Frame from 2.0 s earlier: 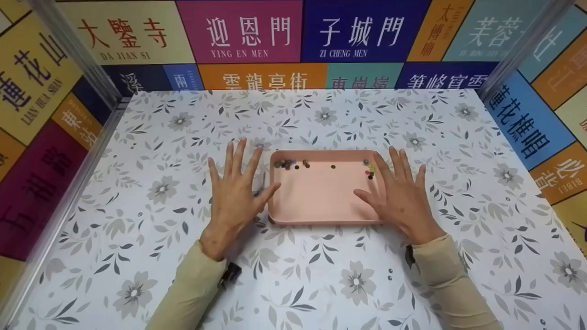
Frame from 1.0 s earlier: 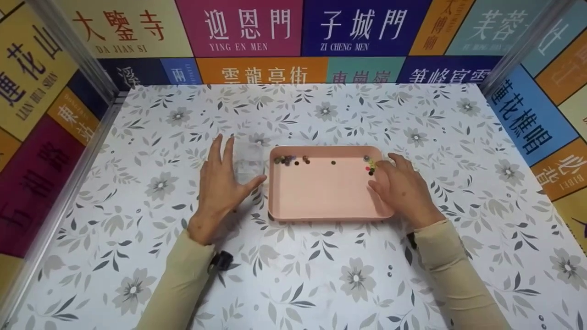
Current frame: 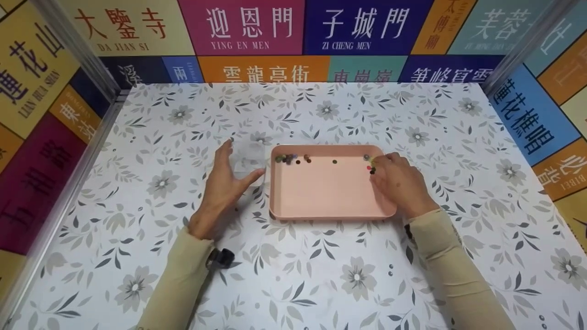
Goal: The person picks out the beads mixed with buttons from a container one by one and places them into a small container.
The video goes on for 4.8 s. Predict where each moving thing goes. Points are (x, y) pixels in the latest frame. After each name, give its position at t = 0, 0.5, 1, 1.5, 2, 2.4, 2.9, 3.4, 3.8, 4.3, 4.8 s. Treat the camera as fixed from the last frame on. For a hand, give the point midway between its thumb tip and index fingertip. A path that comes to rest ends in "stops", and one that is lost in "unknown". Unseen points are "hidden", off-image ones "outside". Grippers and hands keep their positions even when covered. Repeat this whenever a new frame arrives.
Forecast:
small pale bead: hidden hidden hidden (374, 166) (368, 162) (362, 160) (355, 160) (351, 161) (347, 160) (340, 162) (332, 163)
right hand: (379, 163) (377, 165) (380, 168) (381, 163) (373, 158) (367, 158) (361, 157) (354, 158) (351, 158) (343, 160) (337, 162)

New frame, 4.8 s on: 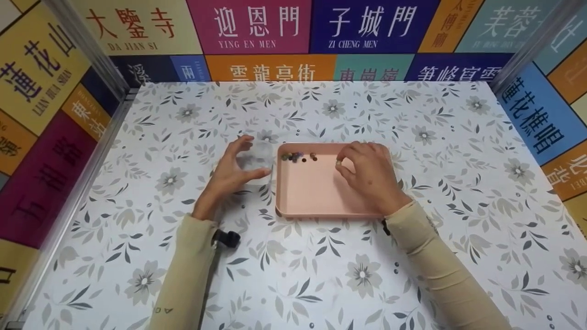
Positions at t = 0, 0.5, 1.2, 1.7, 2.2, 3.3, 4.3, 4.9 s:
small pale bead: (338, 161) (333, 164) (324, 165) (320, 165) (317, 166) (307, 165) (300, 165) (297, 167)
right hand: (343, 160) (336, 162) (329, 162) (324, 162) (320, 163) (311, 163) (304, 162) (300, 162)

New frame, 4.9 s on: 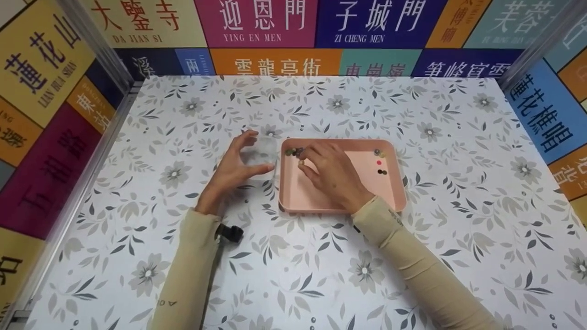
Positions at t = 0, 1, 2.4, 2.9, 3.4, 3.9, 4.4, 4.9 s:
small pale bead: (301, 162) (295, 162) (286, 162) (283, 161) (279, 160) (278, 160) (276, 158) (273, 157)
right hand: (305, 158) (297, 158) (290, 159) (288, 157) (285, 157) (282, 157) (280, 154) (277, 154)

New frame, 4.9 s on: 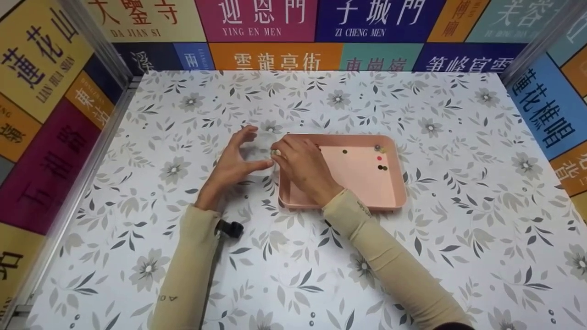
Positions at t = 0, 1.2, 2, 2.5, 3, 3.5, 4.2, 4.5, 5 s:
right hand: (277, 149) (281, 148) (290, 145) (294, 145) (308, 145) (320, 145) (336, 144) (342, 144) (354, 143)

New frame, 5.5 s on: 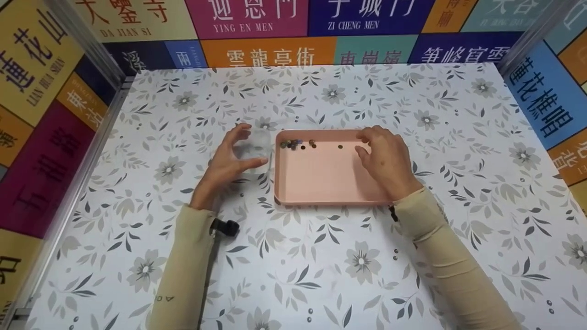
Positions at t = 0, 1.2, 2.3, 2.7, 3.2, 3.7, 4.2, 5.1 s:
right hand: (363, 138) (388, 138) (388, 140) (389, 142) (387, 141) (379, 141) (386, 143) (385, 142)

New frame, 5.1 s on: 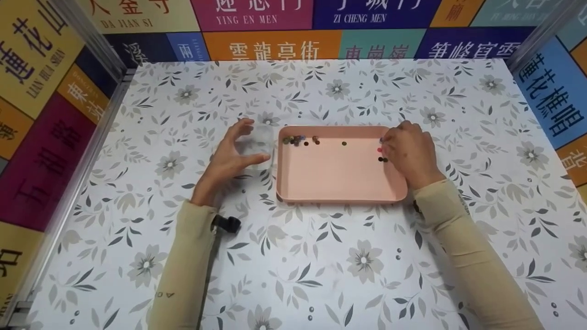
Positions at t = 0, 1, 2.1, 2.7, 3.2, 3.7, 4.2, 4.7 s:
small translucent bead: (382, 140) (374, 135) (366, 132) (366, 129) (362, 131) (357, 131) (349, 132) (341, 132)
right hand: (390, 139) (380, 131) (371, 127) (371, 125) (367, 127) (363, 128) (356, 129) (346, 130)

